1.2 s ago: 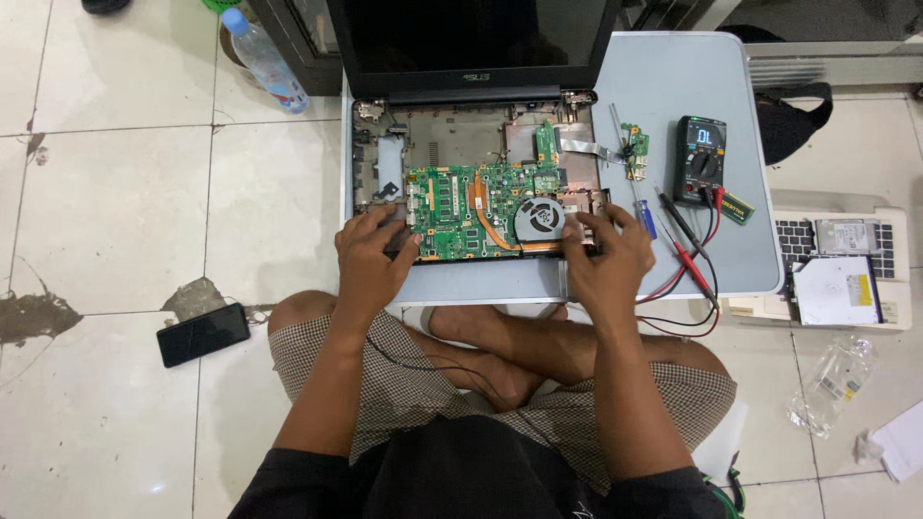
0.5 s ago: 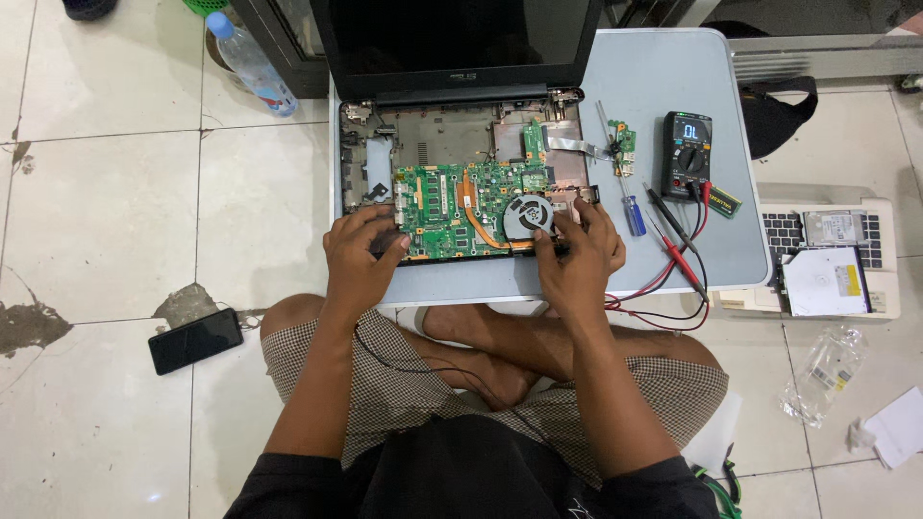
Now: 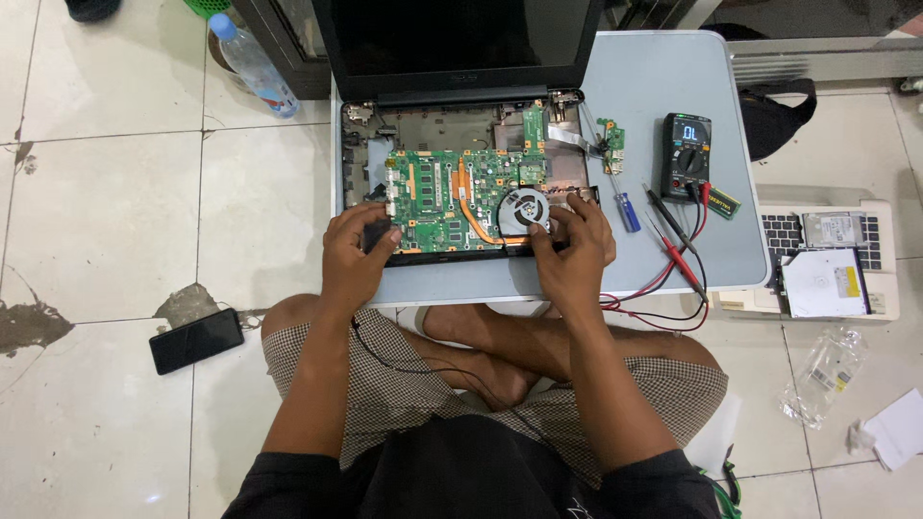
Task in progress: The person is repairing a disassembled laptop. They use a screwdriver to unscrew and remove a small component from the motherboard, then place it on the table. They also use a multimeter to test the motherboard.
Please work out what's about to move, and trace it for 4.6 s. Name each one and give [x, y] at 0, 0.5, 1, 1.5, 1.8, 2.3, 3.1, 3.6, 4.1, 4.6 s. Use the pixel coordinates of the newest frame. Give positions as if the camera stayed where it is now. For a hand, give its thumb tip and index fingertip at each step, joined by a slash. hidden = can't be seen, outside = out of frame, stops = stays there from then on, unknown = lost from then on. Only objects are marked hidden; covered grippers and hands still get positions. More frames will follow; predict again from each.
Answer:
green laptop motherboard with fan: [466, 198] [456, 196] [457, 201] [455, 200] [451, 201] [451, 197] [452, 184] [452, 182] [468, 180] [466, 183]
blue-handled screwdriver: [614, 176] [614, 176] [606, 177] [622, 170] [647, 163] [632, 166] stops
left hand: [399, 232]/[387, 218] [382, 222]/[375, 206] [388, 225]/[379, 213] [383, 225]/[376, 212] [379, 225]/[373, 211] [379, 223]/[372, 208] [367, 211]/[361, 194] [367, 209]/[361, 191] [392, 214]/[383, 198] [392, 212]/[383, 194]
right hand: [536, 229]/[552, 214] [563, 209]/[571, 197] [607, 189]/[615, 175] [637, 183]/[624, 174] [654, 177]/[663, 164] [624, 196]/[629, 185] [612, 175]/[615, 166] [530, 175]/[541, 166] [552, 173]/[560, 159] [592, 160]/[609, 125]

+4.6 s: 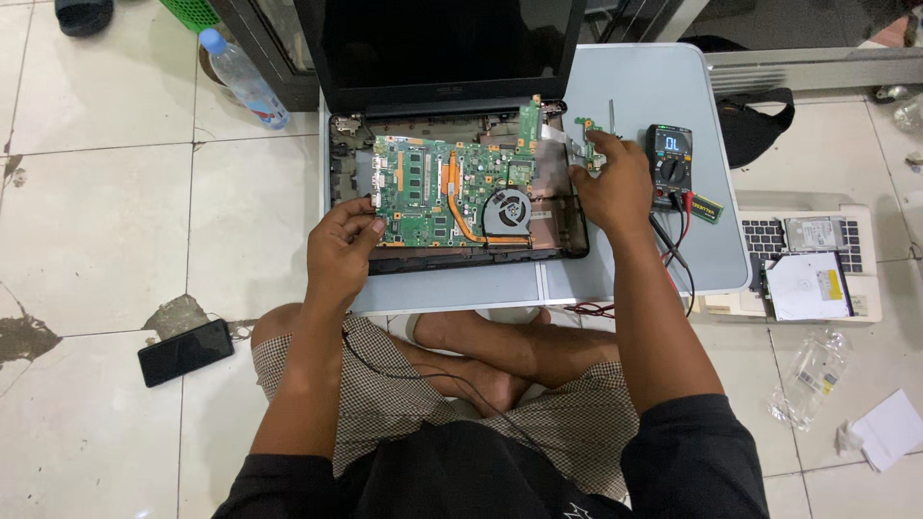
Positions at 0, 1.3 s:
green laptop motherboard with fan: [454, 190] [459, 231]
small green circuit board with ribbon cable: [591, 144] [578, 228]
left hand: [381, 219]/[373, 202] [368, 237]/[370, 223]
right hand: [578, 167]/[593, 133] [557, 237]/[555, 225]

